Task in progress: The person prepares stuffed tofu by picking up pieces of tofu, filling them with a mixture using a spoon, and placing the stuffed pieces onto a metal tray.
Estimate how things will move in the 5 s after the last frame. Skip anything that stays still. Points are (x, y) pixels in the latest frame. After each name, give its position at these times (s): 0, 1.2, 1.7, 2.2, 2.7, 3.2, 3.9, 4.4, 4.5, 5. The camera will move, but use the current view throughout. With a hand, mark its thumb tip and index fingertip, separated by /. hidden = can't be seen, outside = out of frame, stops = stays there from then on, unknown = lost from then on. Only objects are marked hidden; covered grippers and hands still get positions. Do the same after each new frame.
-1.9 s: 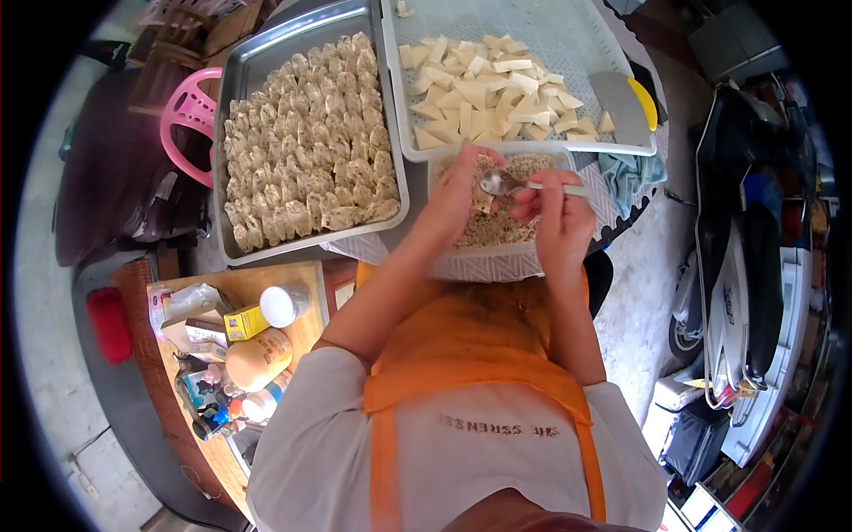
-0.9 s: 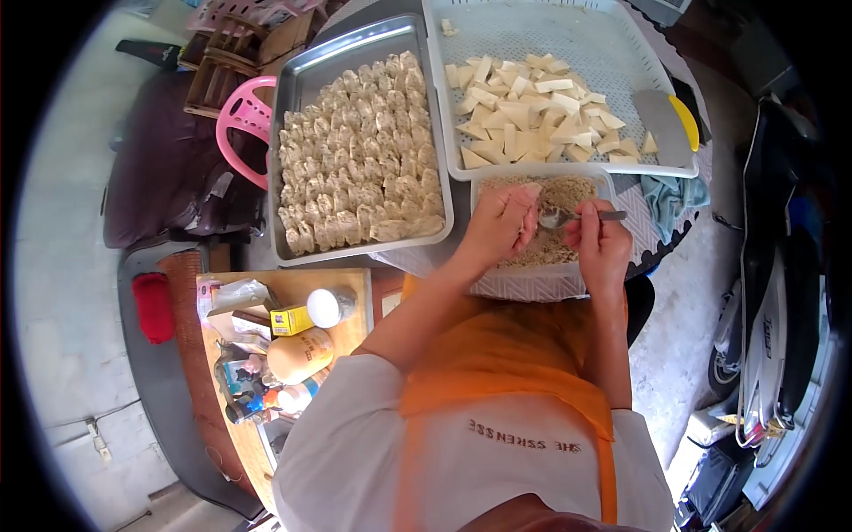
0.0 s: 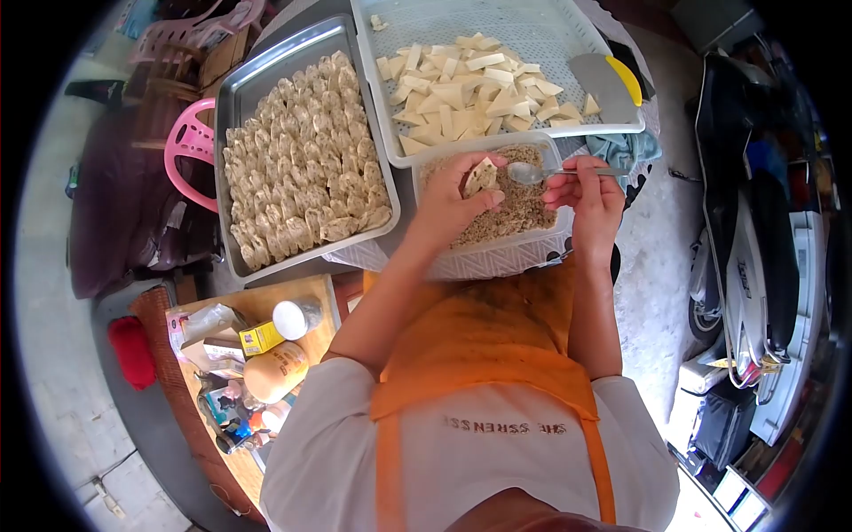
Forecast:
metal spoon: (552, 173) (530, 178) (549, 177) (551, 173) (528, 180) (525, 180) (549, 173) (515, 185) (516, 180) (532, 179)
triangular tofu piece: (481, 177) (466, 190) (491, 165) (474, 183) (472, 184) (475, 194) (474, 190) (467, 193) (467, 195) (474, 184)
left hand: (498, 189)/(498, 166) (460, 152)/(465, 190) (487, 170)/(490, 149) (482, 170)/(493, 182) (480, 164)/(496, 182) (477, 169)/(480, 203) (456, 151)/(493, 179) (440, 149)/(486, 169) (442, 150)/(486, 169) (481, 165)/(487, 190)
right hand: (585, 160)/(566, 164) (538, 170)/(532, 183) (570, 165)/(551, 170) (580, 161)/(563, 166) (541, 168)/(532, 172) (540, 171)/(530, 176) (577, 168)/(559, 169) (526, 178)/(515, 181) (533, 178)/(519, 178) (547, 171)/(536, 177)

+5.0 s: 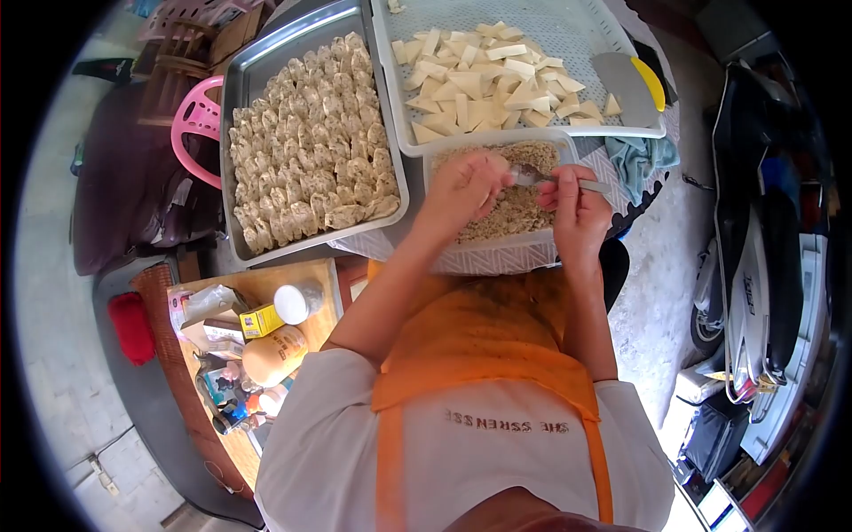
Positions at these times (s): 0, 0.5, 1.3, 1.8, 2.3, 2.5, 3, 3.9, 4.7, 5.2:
triangular tofu piece: (489, 181) (484, 191) (482, 197) (277, 76) (258, 93) (261, 96) (268, 94) (271, 83) hidden hidden
left hand: (497, 161)/(501, 187) (489, 158)/(507, 184) (495, 162)/(492, 200) (265, 51)/(282, 61) (258, 85)/(260, 80) (264, 86)/(269, 82) (273, 84)/(276, 78) (274, 61)/(271, 74) (408, 42)/(411, 39) (428, 43)/(429, 39)
right hand: (565, 173)/(553, 177) (558, 175)/(549, 181) (558, 177)/(548, 183) (548, 179)/(542, 185) stops

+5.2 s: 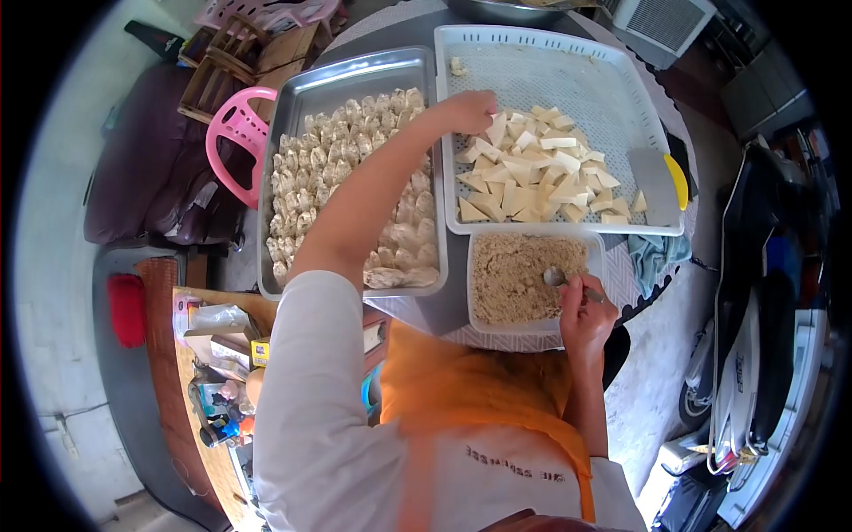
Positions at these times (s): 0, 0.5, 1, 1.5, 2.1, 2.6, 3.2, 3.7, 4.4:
metal spoon: (570, 283) (575, 282) (563, 314) (558, 295) (570, 283) (538, 270) (603, 287) (560, 287) (600, 278)
triangular tofu piece: (497, 129) (511, 152) (527, 267) (531, 267) (524, 258) (530, 269) (528, 264) (523, 276) (520, 277)
left hand: (488, 119)/(489, 114) (519, 173)/(526, 157) (530, 272)/(548, 241) (529, 267)/(547, 254) (525, 259)/(543, 242) (534, 268)/(549, 259) (539, 259)/(548, 263) (518, 238)/(542, 255) (521, 246)/(538, 268)
right hand: (574, 281)/(574, 284) (586, 281)/(577, 286) (564, 320)/(564, 314) (567, 299)/(560, 295) (569, 279)/(555, 281) (547, 260)/(549, 261) (627, 274)/(612, 281) (576, 283)/(565, 280) (624, 278)/(611, 273)

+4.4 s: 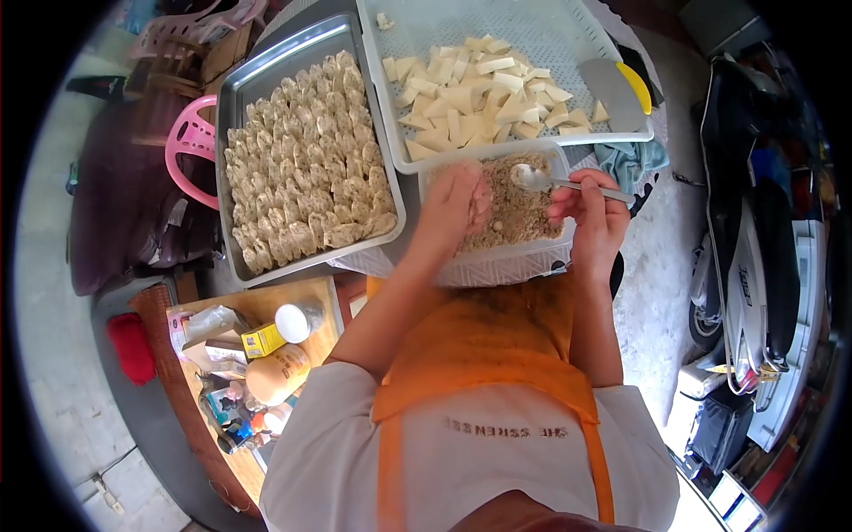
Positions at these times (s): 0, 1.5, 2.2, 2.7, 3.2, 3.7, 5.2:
metal spoon: (562, 184) (549, 191) (534, 181) (545, 172) (534, 177) (537, 170) (547, 169)
triangular tofu piece: (475, 199) (491, 188) (470, 188) (471, 196) (475, 200) (473, 190) (469, 196)
left hand: (468, 166)/(492, 187) (491, 181)/(498, 160) (475, 169)/(480, 165) (468, 161)/(480, 177) (474, 165)/(487, 182) (474, 166)/(488, 181) (467, 163)/(480, 180)
right hand: (588, 179)/(573, 175) (558, 178)/(544, 185) (533, 170)/(529, 176) (537, 172)/(531, 166) (538, 171)/(530, 161) (540, 177)/(535, 166) (543, 171)/(542, 165)

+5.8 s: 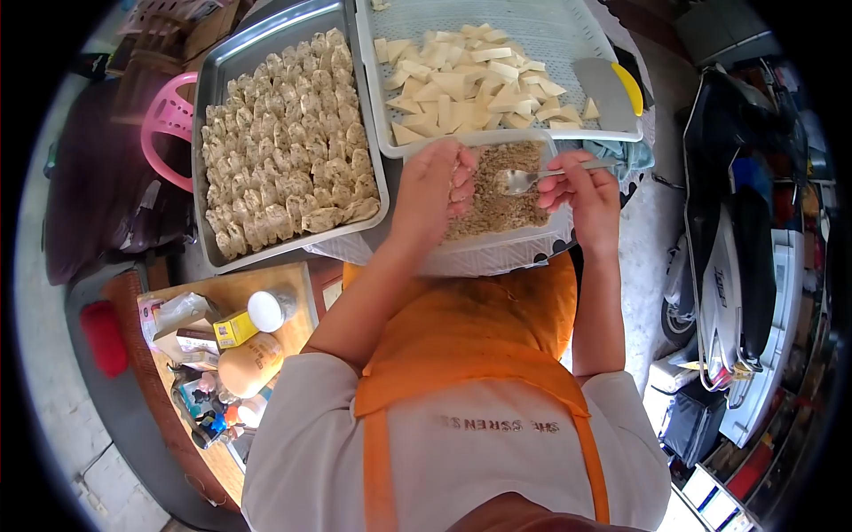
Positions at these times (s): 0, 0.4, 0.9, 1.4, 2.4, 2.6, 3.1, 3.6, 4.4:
metal spoon: (549, 173) (492, 184) (499, 179) (535, 171) hidden hidden hidden hidden (592, 187)
triangular tofu piece: (457, 176) (455, 181) (449, 171) (480, 179) hidden hidden hidden hidden (539, 173)
left hand: (454, 142)/(462, 168) (450, 142)/(461, 168) (446, 138)/(461, 141) (460, 144)/(480, 151) (453, 153)/(441, 181) (445, 148)/(438, 175) (521, 157)/(514, 178) (502, 147)/(496, 181) (538, 172)/(543, 152)
right hand: (567, 159)/(551, 165) (486, 184)/(483, 189) (495, 180)/(492, 189) (546, 158)/(530, 167) (517, 182)/(522, 192) (523, 188)/(523, 197) (574, 179)/(575, 198) (566, 181)/(568, 196) (609, 181)/(593, 181)

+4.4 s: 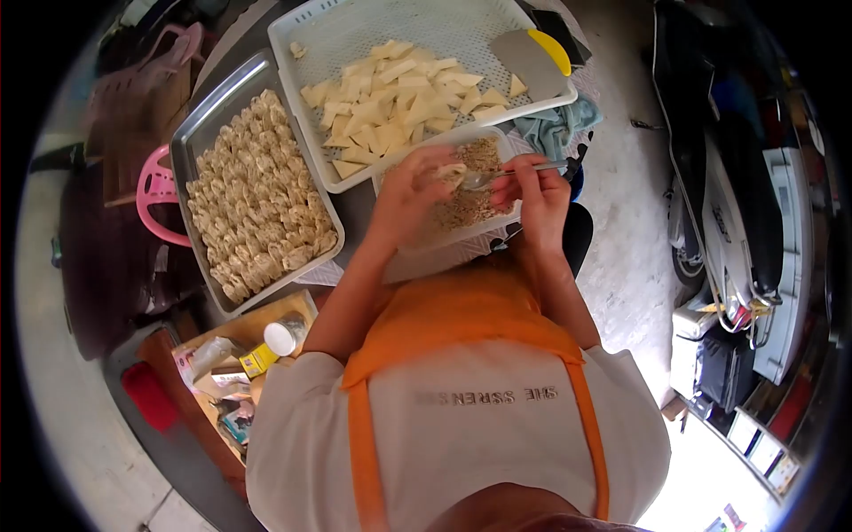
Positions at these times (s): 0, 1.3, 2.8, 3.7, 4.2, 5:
metal spoon: (503, 173) (474, 188) (491, 177) (478, 186) stops
triangular tofu piece: (449, 176) (423, 188) (424, 190) (418, 188) stops
left hand: (445, 176)/(450, 155) (415, 156)/(433, 180) (419, 155)/(434, 166) (408, 153)/(414, 184) (407, 144)/(426, 161) (403, 155)/(411, 178)
right hand: (518, 161)/(504, 166) (481, 179)/(479, 185) (498, 171)/(491, 175) (480, 180)/(481, 184) stops

